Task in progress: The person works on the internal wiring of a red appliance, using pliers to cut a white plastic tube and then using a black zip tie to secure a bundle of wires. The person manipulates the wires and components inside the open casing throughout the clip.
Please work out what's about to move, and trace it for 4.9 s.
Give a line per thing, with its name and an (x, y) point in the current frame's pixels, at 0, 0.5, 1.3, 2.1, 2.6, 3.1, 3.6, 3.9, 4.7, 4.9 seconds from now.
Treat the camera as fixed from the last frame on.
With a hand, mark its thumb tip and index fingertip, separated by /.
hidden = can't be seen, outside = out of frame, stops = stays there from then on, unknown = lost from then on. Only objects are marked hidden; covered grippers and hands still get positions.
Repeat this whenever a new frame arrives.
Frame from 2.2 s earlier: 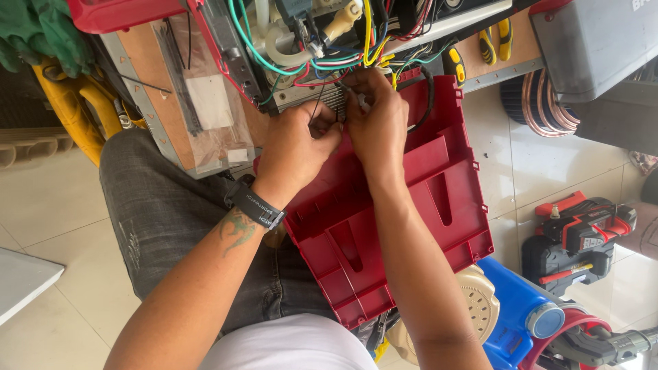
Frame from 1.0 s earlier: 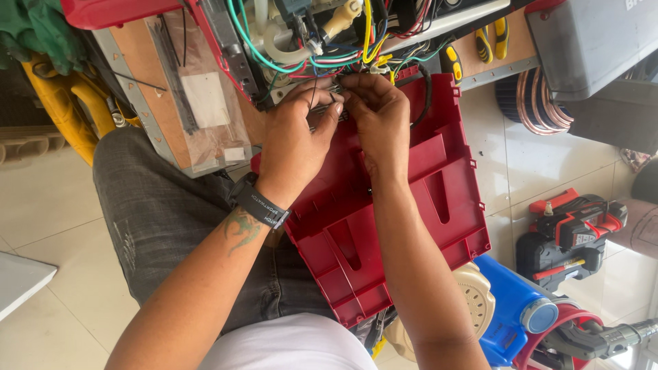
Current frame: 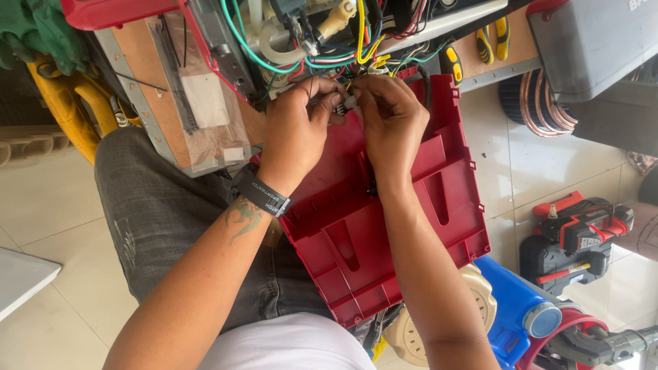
black zip tie: (311, 90) (318, 94) (320, 89) (328, 88) (325, 87) (317, 88) (323, 85) (332, 86) stops
left hand: (338, 95)/(341, 94) (342, 100)/(345, 101) (347, 99)/(347, 96) (341, 100)/(345, 71) (338, 100)/(343, 76) (340, 98)/(342, 87) (346, 94)/(341, 92) (346, 93)/(342, 92) (344, 90)/(340, 70) (342, 93)/(337, 65)
right hand: (361, 92)/(359, 83) (363, 90)/(363, 79) (365, 90)/(365, 79) (355, 88)/(354, 75) (355, 90)/(356, 79) (357, 101)/(352, 91) (343, 111)/(354, 84) (344, 106)/(353, 93) (352, 106)/(364, 91) (349, 103)/(353, 83)

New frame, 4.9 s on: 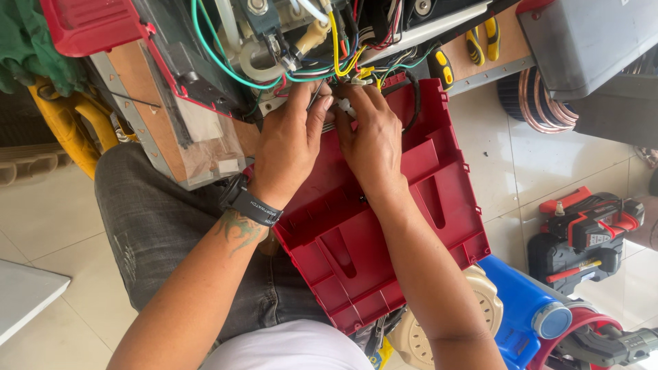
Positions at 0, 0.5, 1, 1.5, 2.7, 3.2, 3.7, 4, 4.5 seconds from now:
black zip tie: (315, 97) hidden hidden hidden hidden hidden hidden hidden (287, 112)
left hand: (329, 101)/(322, 74) (321, 103)/(318, 95) (314, 91)/(322, 82) (295, 110)/(299, 114) (285, 114)/(290, 107) (281, 119)/(289, 107) (276, 117)/(283, 117) (274, 118)/(280, 115) (289, 111)/(284, 106)
right hand: (339, 109)/(341, 90) (335, 114)/(338, 94) (335, 104)/(335, 82) (343, 111)/(330, 76) (344, 121)/(315, 81) (348, 119)/(313, 82) (346, 121)/(309, 86) (348, 125)/(312, 88) (343, 123)/(306, 86)

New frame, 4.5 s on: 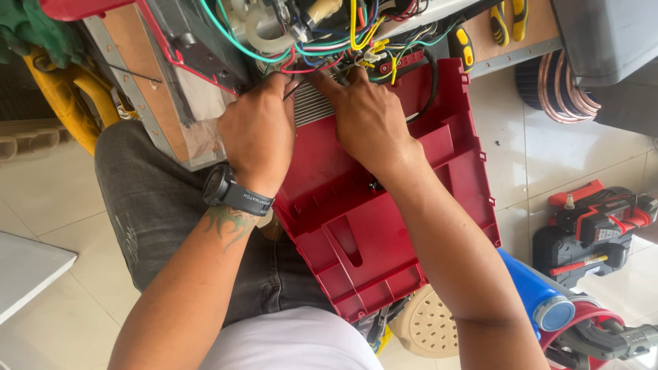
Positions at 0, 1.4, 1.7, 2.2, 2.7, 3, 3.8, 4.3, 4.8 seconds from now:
wire bundle with white connectors: (347, 70) (314, 83) (316, 80) (309, 78) (307, 82) (302, 66) (308, 78) (315, 82) (316, 81)
left hand: (293, 90)/(288, 83) (290, 104)/(281, 79) (285, 100)/(287, 94) (284, 105)/(290, 112) (293, 109)/(290, 114) (294, 111)/(292, 116) (286, 105)/(289, 87) (280, 109)/(296, 79) (280, 104)/(294, 83)
right hand: (350, 105)/(312, 64) (302, 86)/(307, 79) (309, 84)/(314, 84) (303, 86)/(303, 80) (299, 92)/(294, 84) (303, 92)/(291, 82) (305, 95)/(297, 93) (309, 106)/(292, 101) (308, 105)/(295, 103)

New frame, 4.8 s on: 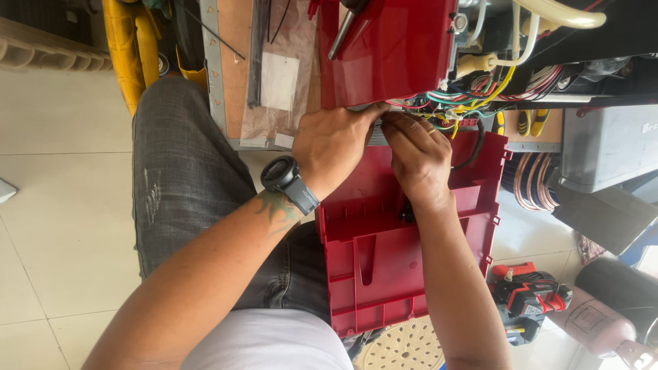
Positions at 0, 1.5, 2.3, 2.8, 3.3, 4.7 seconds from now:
wire bundle with white connectors: (413, 111) (429, 103) (424, 103) (428, 106) (423, 105) (419, 113)
left hand: (365, 118)/(384, 104) (376, 123)/(365, 122) (374, 126)/(380, 105) (374, 129)/(378, 106) (374, 128)/(379, 95) (371, 126)/(377, 95)
right hand: (395, 128)/(387, 122) (412, 121)/(405, 111) (403, 123)/(397, 115) (404, 126)/(396, 119) (405, 129)/(398, 119) (403, 139)/(393, 131)

